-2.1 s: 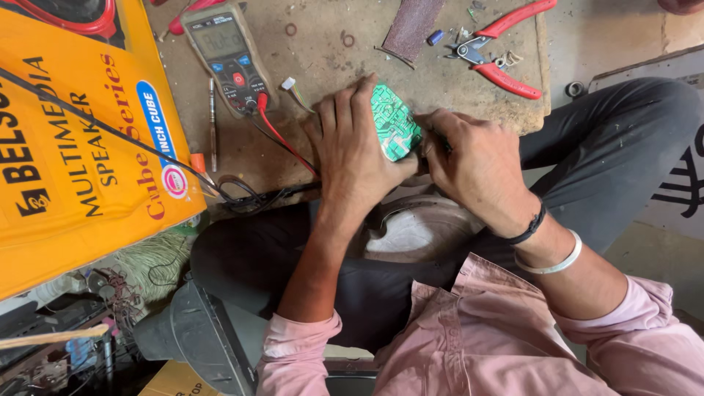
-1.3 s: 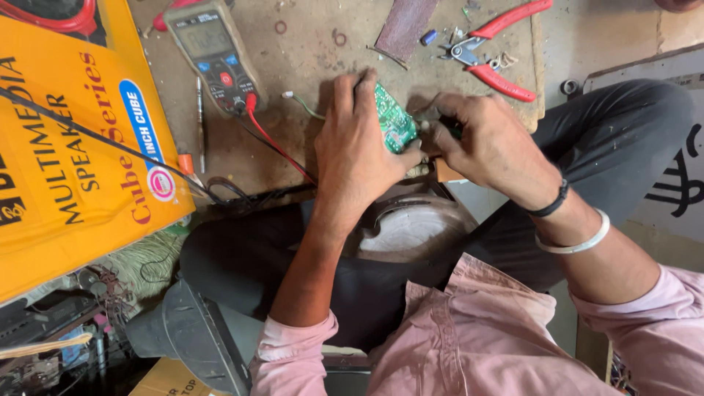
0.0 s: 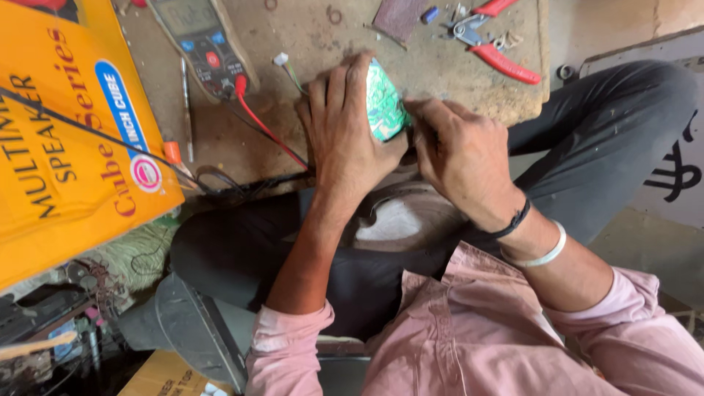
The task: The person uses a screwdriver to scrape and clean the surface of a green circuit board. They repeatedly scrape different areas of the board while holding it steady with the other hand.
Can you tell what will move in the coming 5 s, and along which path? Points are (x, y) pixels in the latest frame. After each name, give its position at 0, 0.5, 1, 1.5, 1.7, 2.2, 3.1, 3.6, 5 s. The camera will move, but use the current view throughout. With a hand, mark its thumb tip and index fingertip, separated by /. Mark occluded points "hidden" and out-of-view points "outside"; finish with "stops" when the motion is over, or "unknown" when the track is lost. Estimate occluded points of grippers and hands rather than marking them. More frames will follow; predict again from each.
right hand: (418, 128)/(412, 109) (416, 131)/(410, 109) (417, 130)/(410, 108) (414, 128)/(407, 105) (415, 131)/(407, 107) (413, 129)/(408, 108) (412, 123)/(406, 104) (412, 123)/(403, 104) (410, 117)/(418, 108)

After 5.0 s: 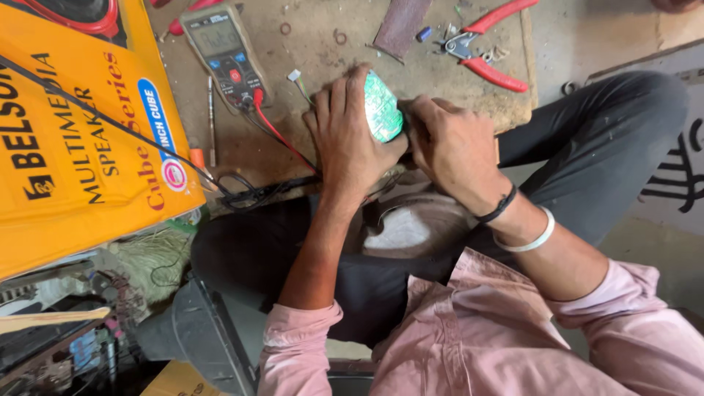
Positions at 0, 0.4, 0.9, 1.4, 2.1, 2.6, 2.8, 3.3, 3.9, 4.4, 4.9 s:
green-handled screwdriver: hidden hidden hidden hidden (488, 122) (416, 71) (406, 79) (406, 83) (414, 76) (444, 78) (442, 146)
left hand: (399, 134)/(366, 66) (402, 127)/(367, 62) (397, 134)/(364, 62) (398, 130)/(362, 62) (407, 126)/(363, 71) (403, 126)/(350, 45) (401, 129)/(354, 48) (400, 134)/(360, 48) stops
right hand: (410, 125)/(417, 117) (413, 134)/(408, 114) (414, 130)/(409, 109) (412, 127)/(408, 109) (474, 117)/(477, 103) (390, 89)/(399, 82) (384, 99)/(404, 93) (387, 102)/(396, 92) (393, 100)/(400, 97) (447, 89)/(436, 55) (430, 145)/(419, 127)

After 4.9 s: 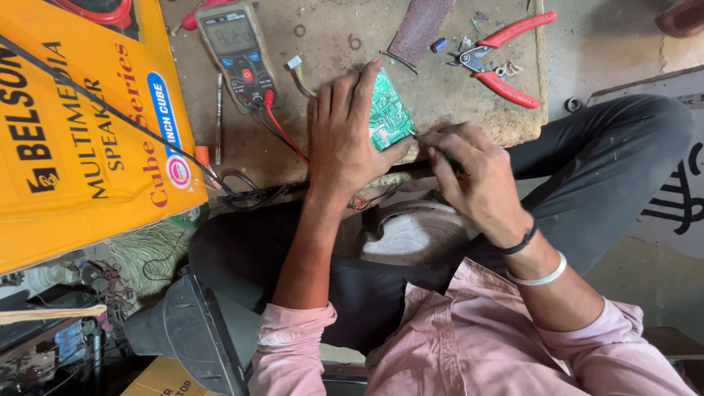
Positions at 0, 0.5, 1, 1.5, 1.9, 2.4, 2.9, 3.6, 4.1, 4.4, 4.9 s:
green circuit board: (385, 111) (385, 113) (385, 118) (385, 128) (397, 137) (398, 130) stops
green-handled screwdriver: (448, 157) (440, 151) (439, 145) (448, 141) (459, 149) (449, 146) (439, 145) (435, 150) stops
left hand: (406, 142)/(375, 58) (406, 140)/(372, 61) (405, 148)/(357, 62) (381, 151)/(340, 80) (423, 164)/(363, 93) (419, 152)/(389, 98) (406, 152)/(395, 96) (411, 155)/(393, 98) (409, 151)/(394, 96) stops
right hand: (436, 156)/(427, 137) (427, 151)/(420, 133) (420, 142)/(427, 135) (436, 149)/(425, 122) (437, 148)/(440, 133) (436, 151)/(436, 135) (426, 151)/(423, 130) (422, 151)/(417, 132) stops

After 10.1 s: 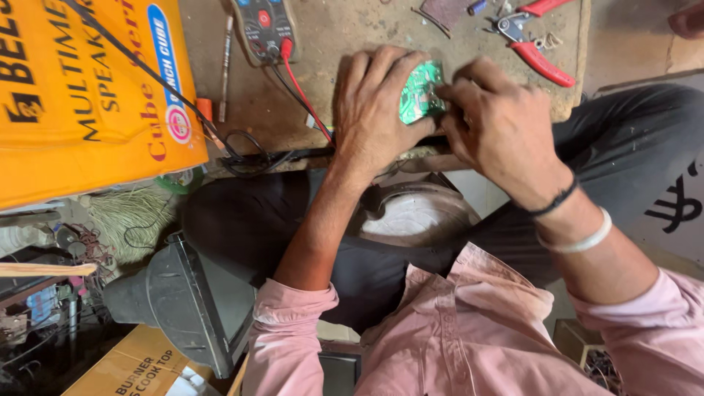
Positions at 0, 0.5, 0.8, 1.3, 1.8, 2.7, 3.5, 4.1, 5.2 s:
green circuit board: (419, 92) (418, 92) (418, 93) (425, 84) (419, 88) (412, 88) (406, 90) (422, 113) (427, 73)
green-handled screwdriver: hidden hidden hidden (530, 89) (483, 96) (484, 100) (486, 101) (472, 96) (478, 98)
left hand: (427, 120)/(422, 55) (428, 117)/(425, 51) (425, 120)/(426, 55) (448, 104)/(429, 36) (436, 72)/(420, 54) (413, 63)/(401, 63) (405, 82)/(406, 51) (414, 82)/(411, 89) (418, 116)/(396, 28)
right hand: (451, 116)/(447, 95) (442, 119)/(447, 99) (446, 120)/(445, 97) (514, 86)/(524, 67) (465, 96)/(463, 96) (465, 100)/(471, 101) (467, 107)/(471, 95) (454, 100)/(470, 91) (458, 106)/(462, 91)

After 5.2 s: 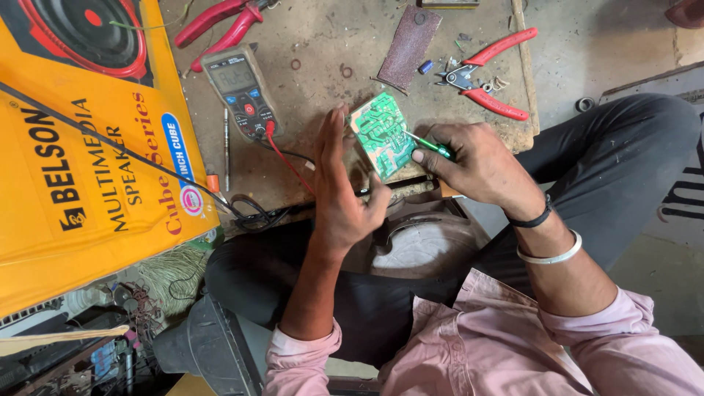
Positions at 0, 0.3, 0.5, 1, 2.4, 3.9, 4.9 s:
green circuit board: (384, 134) (389, 139) (394, 141) (394, 134) (381, 139) (368, 136) (368, 135)
green-handled screwdriver: (435, 147) (438, 149) (452, 134) (452, 127) (434, 152) (427, 160) (421, 162)
left hand: (380, 172)/(338, 114) (406, 177)/(361, 142) (376, 165)/(314, 130) (294, 143)/(279, 115) (400, 171)/(348, 102) (397, 157)/(342, 110) (395, 154)/(338, 108)
right hand: (416, 158)/(421, 142) (421, 167)/(422, 149) (433, 147)/(432, 152) (437, 144)/(435, 148) (415, 165)/(424, 159) (414, 155)/(409, 144) (410, 158)/(403, 149)

